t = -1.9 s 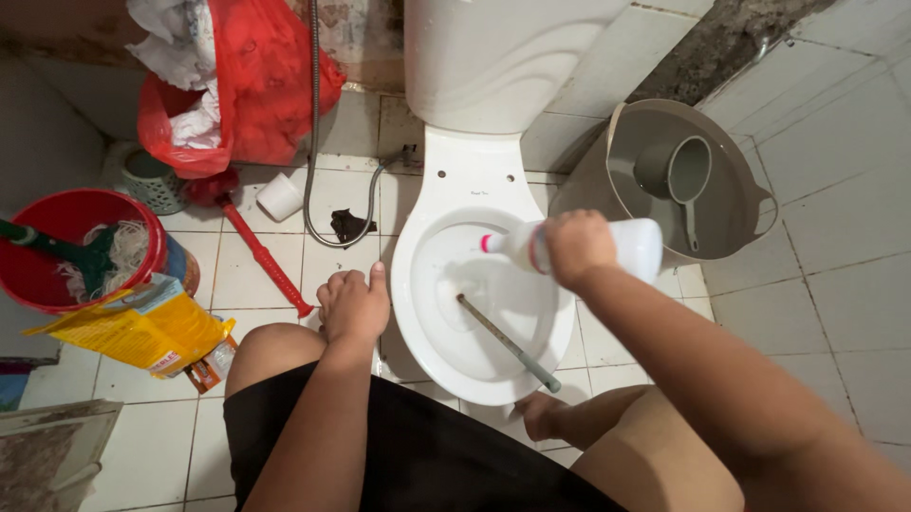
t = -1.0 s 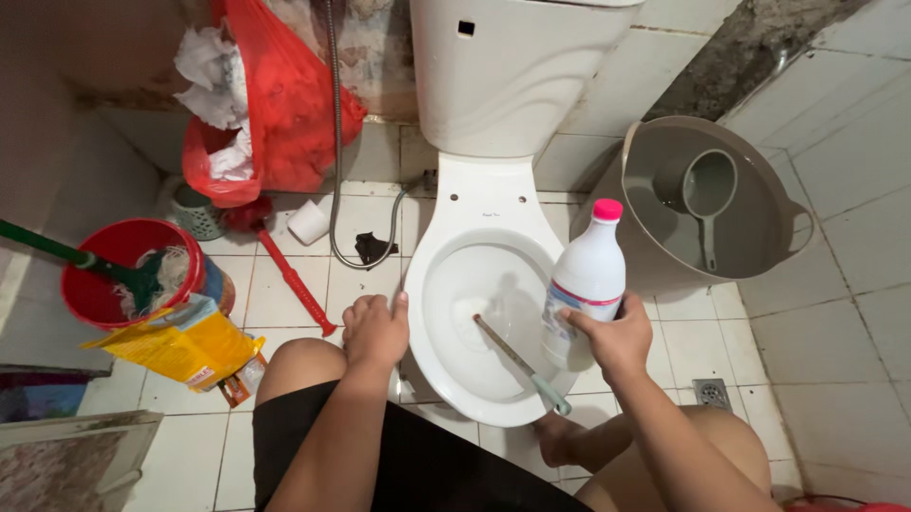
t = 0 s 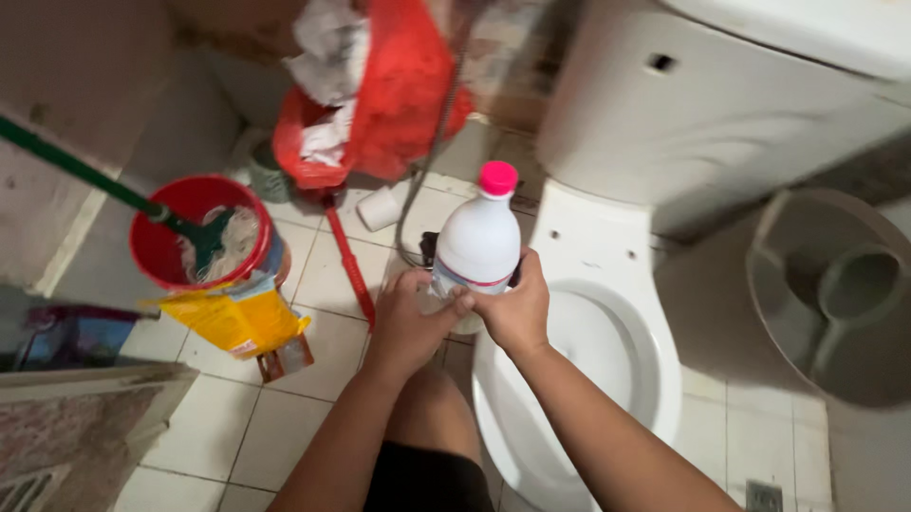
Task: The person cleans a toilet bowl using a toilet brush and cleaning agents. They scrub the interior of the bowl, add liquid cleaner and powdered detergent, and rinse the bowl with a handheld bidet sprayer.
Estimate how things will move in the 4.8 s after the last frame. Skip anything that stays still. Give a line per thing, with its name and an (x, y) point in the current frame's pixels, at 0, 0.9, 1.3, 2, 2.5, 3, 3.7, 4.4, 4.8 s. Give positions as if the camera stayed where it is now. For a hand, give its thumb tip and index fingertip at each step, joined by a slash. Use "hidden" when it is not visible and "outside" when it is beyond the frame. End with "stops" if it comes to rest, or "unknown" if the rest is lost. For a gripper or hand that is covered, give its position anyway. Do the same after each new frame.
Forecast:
white cleaner bottle with pink cap: (477, 249) (403, 251) (404, 267) stops
yellow Calla detergent bag: (235, 319) (235, 319) (235, 319) (235, 319) (284, 349) (639, 382) outside (866, 415) (852, 416)
left hand: (467, 305)/(427, 277) (407, 277)/(396, 263) (416, 292)/(396, 275) (235, 330)/(228, 340) (233, 306)/(247, 316) (572, 237)/(598, 260) outside (760, 283)/(748, 263) (717, 282)/(704, 264)
right hand: (460, 290)/(503, 249) (403, 278)/(419, 239) (422, 306)/(429, 259) (441, 358)/(453, 317) (471, 392)/(481, 343) (483, 451)/(504, 376) outside/(806, 400) outside/(897, 459) outside

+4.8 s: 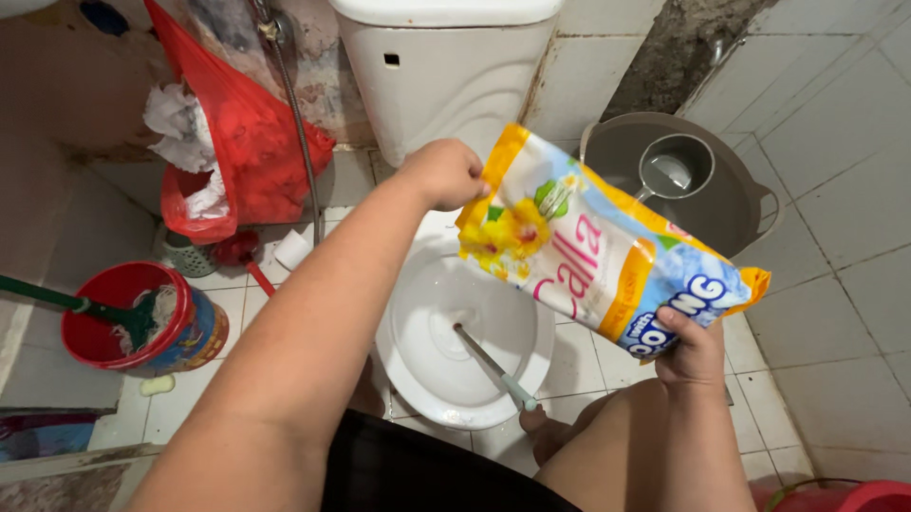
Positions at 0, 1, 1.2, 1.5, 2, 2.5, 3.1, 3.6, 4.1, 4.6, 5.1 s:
yellow Calla detergent bag: (598, 249) (628, 231) (608, 229) (575, 229) (604, 275) (677, 281) (635, 217) (601, 168) (610, 142) (563, 183) (219, 272)
left hand: (484, 193)/(478, 185) (519, 168)/(515, 156) (491, 169)/(492, 159) (459, 175)/(456, 168) (479, 244)/(480, 235) (529, 254)/(526, 251) (513, 151)/(511, 140) (509, 77)/(508, 72) (508, 38)/(504, 26) (555, 67)/(563, 61) (183, 222)/(184, 221)
right hand: (661, 313)/(674, 273) (693, 292)/(726, 251) (671, 286)/(694, 247) (645, 288)/(667, 246) (685, 314)/(686, 275) (758, 317)/(763, 277) (704, 276)/(744, 241) (648, 240)/(694, 207) (658, 213)/(710, 185) (549, 288)/(537, 274) (469, 324)/(474, 306)

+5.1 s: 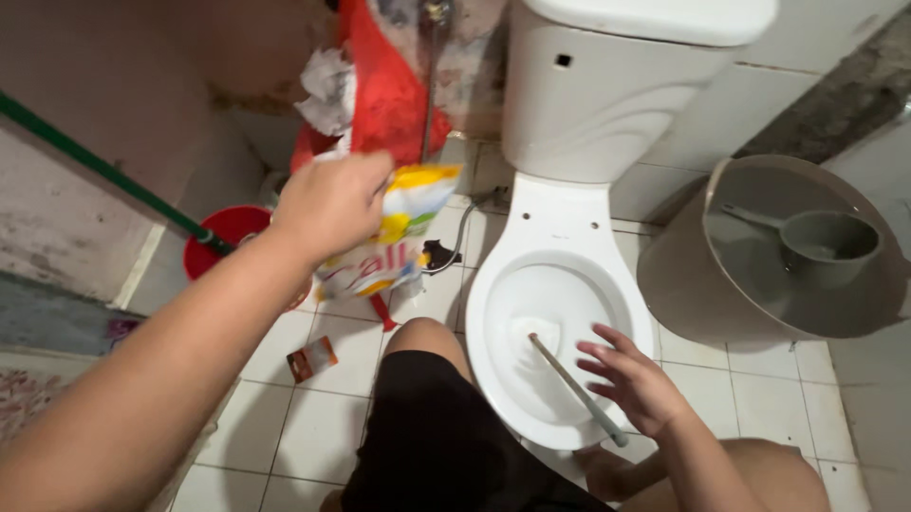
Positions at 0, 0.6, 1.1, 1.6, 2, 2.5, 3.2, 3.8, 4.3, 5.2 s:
yellow Calla detergent bag: (382, 239) (292, 329) (285, 329) (291, 316) (282, 308) stops
toilet brush with white head: (571, 383) (571, 383) (571, 383) (571, 383) (571, 383) (571, 383) (571, 383) (571, 383) (570, 374) (571, 355)
left hand: (376, 188)/(374, 187) (261, 313)/(267, 310) (263, 325)/(268, 320) (260, 319)/(244, 300) (488, 290)/(489, 295) (511, 297)/(551, 296) (443, 244)/(488, 247) (411, 302)/(475, 285) (488, 307)/(512, 324) (531, 285)/(512, 255)
right hand: (595, 346)/(590, 327) (306, 254)/(281, 275) (280, 247)/(268, 265) (310, 244)/(291, 265) (429, 265)/(427, 320) (598, 321)/(553, 301) (764, 296)/(677, 267) (708, 358)/(652, 345) (592, 416)/(591, 404) (592, 259)/(645, 235)

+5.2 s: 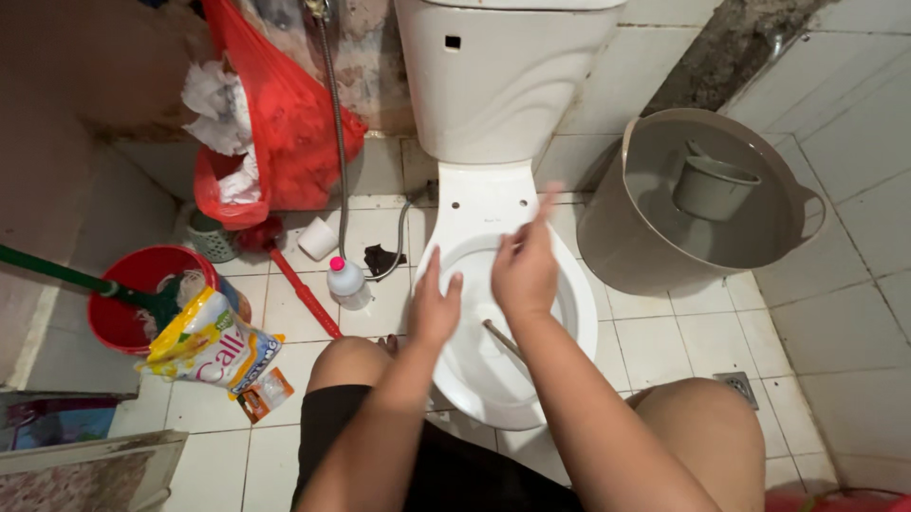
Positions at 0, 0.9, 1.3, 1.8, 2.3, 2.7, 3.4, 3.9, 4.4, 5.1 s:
toilet brush with white head: (505, 343) (507, 350) (533, 297) (518, 330) (500, 322) (535, 300) (520, 228) (496, 233) (517, 269) (491, 237)
left hand: (459, 276)/(435, 248) (407, 267)/(375, 231) (408, 269)/(375, 236) (407, 272)/(376, 238) (507, 334)/(507, 356) (538, 368)/(531, 380) (497, 356)/(479, 355) (486, 324)/(484, 336) (508, 303)/(501, 317) (510, 257)/(532, 274)
right hand: (508, 241)/(554, 206) (534, 372)/(532, 368) (592, 320)/(591, 317) (554, 348)/(549, 346) (535, 366)/(533, 372) (576, 374)/(575, 355) (554, 292)/(554, 262) (532, 299)/(524, 257) (559, 338)/(557, 300) (511, 295)/(510, 264)

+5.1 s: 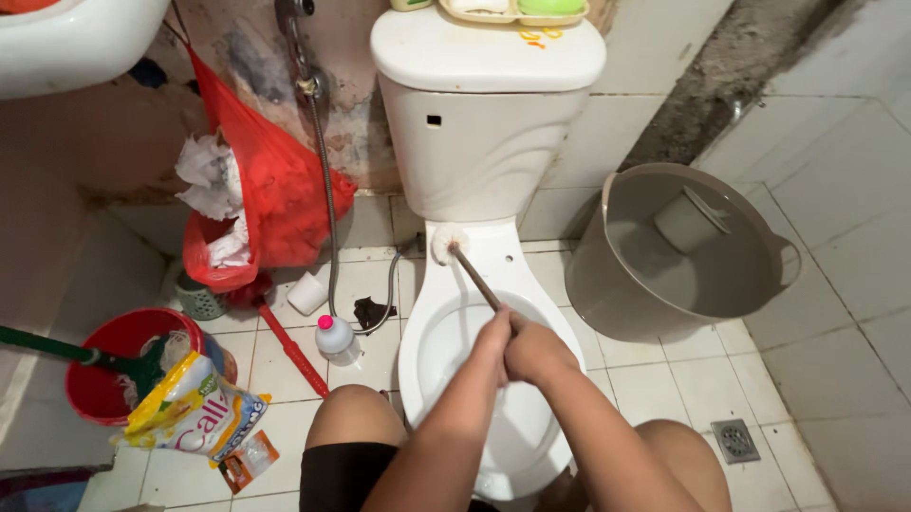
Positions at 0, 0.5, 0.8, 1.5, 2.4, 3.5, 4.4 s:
toilet brush with white head: (485, 292) (496, 290) (498, 277) (519, 261) (544, 291) (542, 281) (518, 260)
left hand: (505, 307)/(528, 323) (527, 309)/(539, 314) (536, 298)/(546, 299) (545, 281)/(556, 287) (577, 313)/(595, 325) (597, 320)/(580, 321) (562, 302)/(566, 301)
right hand: (506, 350)/(505, 317) (511, 360)/(511, 337) (540, 325)/(531, 310) (554, 300)/(544, 286) (587, 327)/(567, 314) (612, 336)/(592, 316) (588, 305)/(567, 286)

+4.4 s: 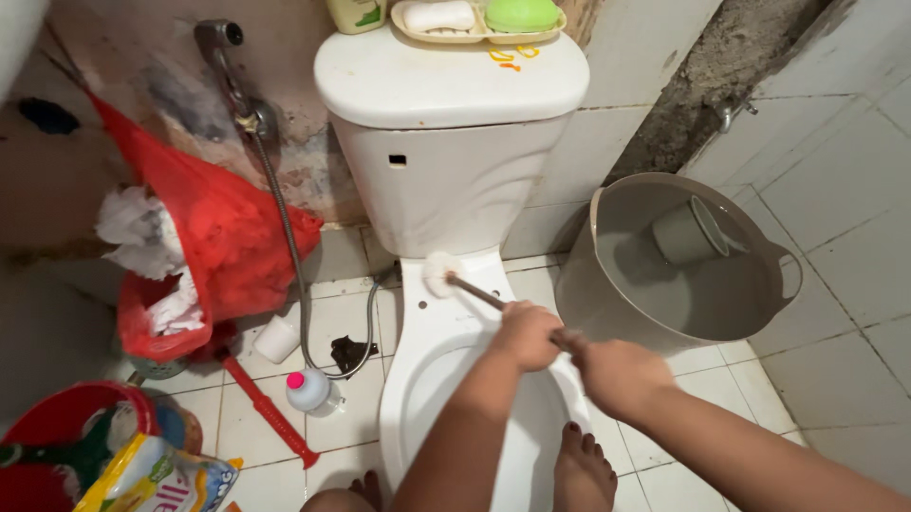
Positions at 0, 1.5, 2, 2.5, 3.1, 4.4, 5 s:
toilet brush with white head: (501, 304) (443, 347) (453, 362) (471, 326) (469, 312) (541, 334) (524, 298)
left hand: (553, 345)/(557, 343) (506, 381)/(508, 382) (521, 402)/(521, 399) (543, 365)/(533, 375) (530, 358)/(535, 356) (595, 365)/(590, 361) (587, 324)/(573, 329)
right hand: (584, 359)/(558, 334) (529, 402)/(518, 390) (564, 416)/(532, 382) (560, 395)/(536, 361) (557, 387)/(532, 353) (622, 401)/(600, 367) (615, 355)/(578, 336)

